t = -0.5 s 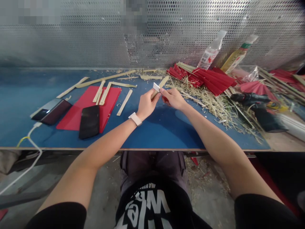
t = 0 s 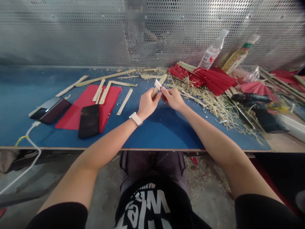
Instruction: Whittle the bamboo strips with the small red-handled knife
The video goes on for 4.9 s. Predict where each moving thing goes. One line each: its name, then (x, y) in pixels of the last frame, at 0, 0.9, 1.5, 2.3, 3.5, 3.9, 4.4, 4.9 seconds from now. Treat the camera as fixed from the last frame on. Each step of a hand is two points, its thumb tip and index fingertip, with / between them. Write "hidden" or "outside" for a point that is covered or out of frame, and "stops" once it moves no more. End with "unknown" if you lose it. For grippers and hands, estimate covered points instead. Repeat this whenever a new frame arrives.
small red-handled knife: (161, 89) (162, 93) (161, 92) (161, 91) (164, 86) (172, 82) (161, 91) (161, 91)
left hand: (163, 91)/(155, 98) (165, 95)/(161, 98) (164, 94)/(161, 97) (164, 93)/(161, 95) (161, 91)/(152, 100) (161, 87)/(160, 92) (163, 92)/(161, 94) (164, 94)/(165, 93)
right hand: (159, 84)/(164, 100) (157, 89)/(168, 103) (157, 89)/(167, 101) (160, 86)/(166, 101) (162, 79)/(163, 97) (171, 73)/(164, 91) (157, 88)/(165, 101) (157, 90)/(167, 102)

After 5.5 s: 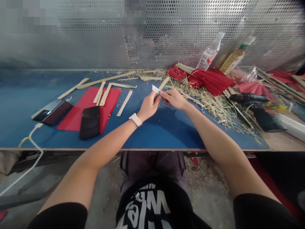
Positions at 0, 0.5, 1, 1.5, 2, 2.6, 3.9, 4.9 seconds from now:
small red-handled knife: (159, 92) (159, 91) (160, 89) (160, 89) (163, 87) (159, 90) stops
flat bamboo strip: (161, 88) (159, 87) (157, 90) (155, 91) (155, 88) (157, 85) (160, 88) (156, 91)
left hand: (162, 95)/(159, 98) (162, 93)/(158, 97) (160, 92)/(155, 100) (159, 92)/(153, 101) (158, 87)/(155, 93) (160, 88)/(157, 94) (161, 94)/(156, 99) (160, 92)/(153, 100)
right hand: (155, 90)/(166, 101) (157, 87)/(165, 101) (157, 85)/(164, 99) (158, 83)/(163, 98) (160, 81)/(164, 97) (156, 87)/(161, 101) (155, 88)/(164, 101) (156, 84)/(163, 99)

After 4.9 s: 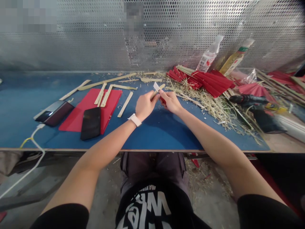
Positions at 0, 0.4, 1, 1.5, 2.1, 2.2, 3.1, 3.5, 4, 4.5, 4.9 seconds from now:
right hand: (157, 86)/(163, 100) (158, 84)/(163, 99) (159, 86)/(164, 100) (157, 89)/(167, 103) (156, 86)/(165, 100) (157, 84)/(165, 99) (156, 92)/(167, 102) (156, 90)/(167, 102) (158, 83)/(164, 99) (157, 91)/(168, 102) (156, 91)/(167, 102)

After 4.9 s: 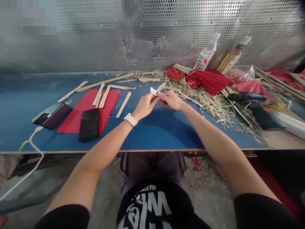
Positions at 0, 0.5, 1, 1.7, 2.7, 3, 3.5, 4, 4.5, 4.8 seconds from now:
small red-handled knife: (157, 94) (157, 93) (157, 90) (158, 89) (157, 89) (159, 88) (157, 91) stops
flat bamboo strip: (158, 90) (157, 90) (154, 93) (153, 92) (151, 92) (154, 89) (152, 93) stops
left hand: (159, 98)/(157, 101) (159, 97)/(154, 102) (159, 95)/(152, 102) (159, 93)/(153, 101) (160, 93)/(151, 101) (157, 89)/(157, 95) (156, 95)/(152, 98) (154, 95)/(153, 95) (156, 94)/(154, 95) (156, 93)/(153, 97)
right hand: (154, 91)/(165, 102) (154, 90)/(163, 103) (155, 86)/(162, 100) (156, 83)/(161, 98) (158, 83)/(161, 101) (159, 83)/(163, 100) (155, 86)/(159, 103) stops

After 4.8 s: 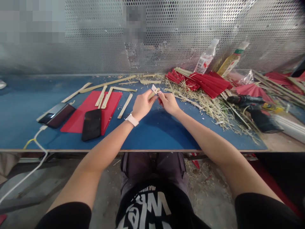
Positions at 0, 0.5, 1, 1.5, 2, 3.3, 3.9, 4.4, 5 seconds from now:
small red-handled knife: (157, 93) (172, 85) (171, 83) (164, 85) (157, 91) (158, 89) (164, 86) (160, 91) (159, 92)
left hand: (157, 95)/(154, 99) (159, 91)/(152, 97) (157, 91)/(153, 97) (156, 90)/(155, 92) (158, 92)/(158, 93) (157, 91)/(155, 95) (158, 92)/(158, 93) (158, 93)/(158, 93) (158, 94)/(158, 96)
right hand: (155, 88)/(160, 103) (169, 76)/(167, 93) (168, 84)/(165, 85) (162, 88)/(159, 87) (153, 93)/(159, 99) (154, 91)/(159, 98) (160, 89)/(165, 95) (155, 94)/(164, 99) (156, 95)/(161, 99)

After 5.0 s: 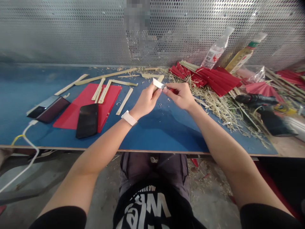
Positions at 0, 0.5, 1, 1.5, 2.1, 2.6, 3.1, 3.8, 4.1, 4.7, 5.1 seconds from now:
small red-handled knife: (163, 87) (163, 85) (164, 83) (164, 86) (162, 84) (162, 83) (166, 87) (164, 86) (162, 84) (166, 79) (163, 85)
flat bamboo strip: (156, 87) (154, 87) (155, 86) (157, 88) (155, 88) (155, 87) (157, 88) (157, 91) (156, 91) (163, 91) (155, 89)
left hand: (162, 89)/(161, 91) (161, 87)/(159, 90) (162, 87)/(160, 89) (163, 89)/(161, 92) (163, 88)/(161, 90) (163, 88)/(158, 92) (164, 90)/(164, 92) (167, 93)/(161, 94) (166, 91)/(163, 93) (172, 94)/(164, 96) (168, 91)/(162, 91)
right hand: (159, 90)/(164, 95) (158, 87)/(167, 95) (161, 85)/(161, 92) (162, 87)/(165, 96) (161, 85)/(163, 95) (161, 85)/(160, 92) (157, 88)/(162, 93) (160, 89)/(161, 87) (160, 89)/(161, 87) (163, 82)/(163, 82) (161, 87)/(161, 88)

